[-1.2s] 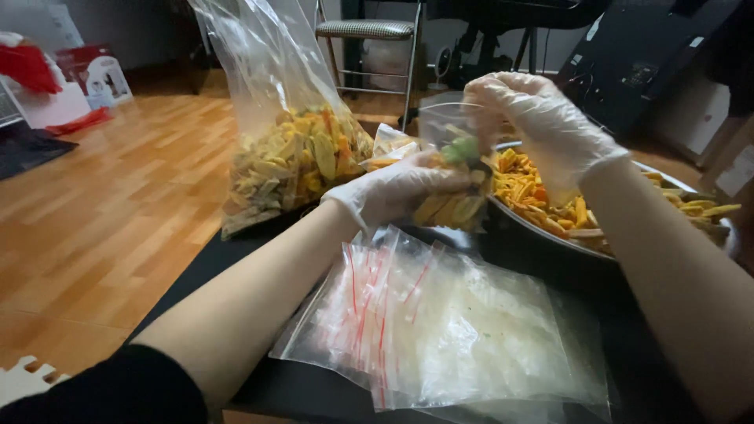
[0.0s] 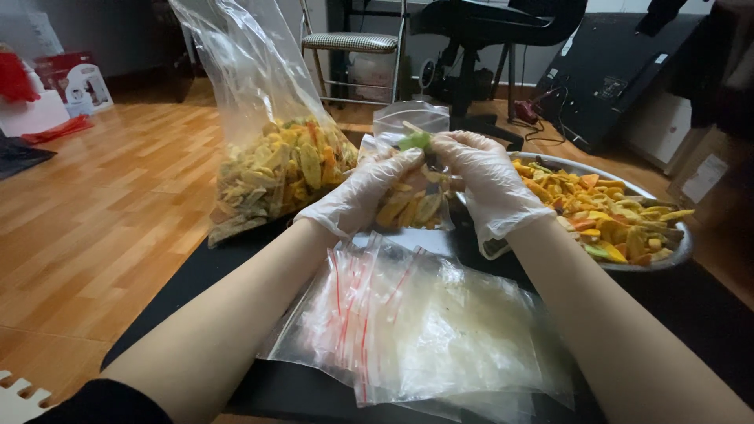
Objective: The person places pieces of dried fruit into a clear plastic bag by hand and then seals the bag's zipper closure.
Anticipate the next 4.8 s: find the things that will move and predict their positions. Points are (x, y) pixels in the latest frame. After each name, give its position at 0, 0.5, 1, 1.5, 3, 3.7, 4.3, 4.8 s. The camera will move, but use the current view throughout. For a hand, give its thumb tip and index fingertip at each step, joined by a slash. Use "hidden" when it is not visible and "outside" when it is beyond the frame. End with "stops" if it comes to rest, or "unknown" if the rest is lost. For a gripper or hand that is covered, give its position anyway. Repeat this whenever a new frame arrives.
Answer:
small clear zip bag of dried fruit: (412, 168) (415, 183) (418, 193) stops
left hand: (434, 144)/(431, 148) (427, 152)/(421, 142) (440, 168)/(429, 160) (399, 141)/(391, 137) (391, 136)/(368, 124) (400, 143)/(369, 129) (401, 146)/(378, 133) (410, 151)/(385, 135)
right hand: (418, 143)/(428, 138) (434, 147)/(440, 143) (432, 152)/(440, 150) (437, 147)/(446, 149) (451, 145)/(454, 144) (440, 147)/(444, 146) (433, 155)/(439, 153) (420, 156)/(429, 153)

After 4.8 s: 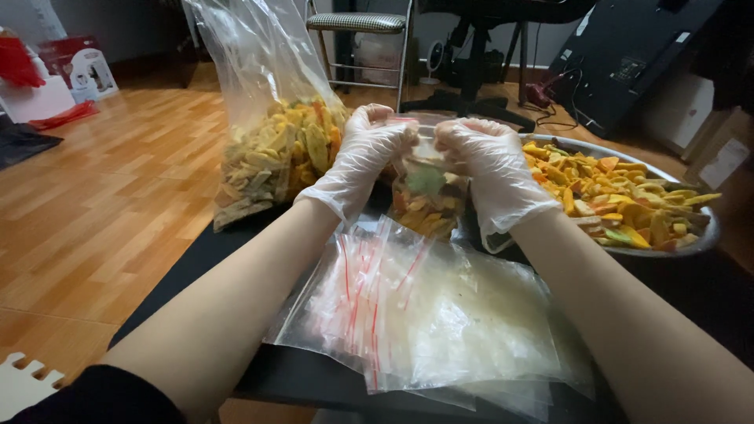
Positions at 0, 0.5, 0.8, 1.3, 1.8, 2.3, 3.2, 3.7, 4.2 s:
small clear zip bag of dried fruit: (426, 180) (426, 183) (426, 180) (421, 178) (423, 176) (426, 177) (456, 160) (457, 150) (432, 130)
left hand: (420, 131)/(393, 115) (427, 133)/(399, 113) (430, 132)/(401, 112) (411, 125)/(389, 111) (406, 127)/(379, 110) (410, 121)/(382, 111) (438, 162)/(429, 154) (481, 151)/(473, 159) (450, 155)/(440, 126)
right hand: (431, 136)/(441, 133) (421, 136)/(430, 129) (420, 132)/(425, 128) (441, 131)/(446, 133) (455, 129)/(457, 131) (452, 126)/(455, 126) (487, 108)/(492, 115) (489, 102)/(492, 106) (425, 132)/(438, 125)

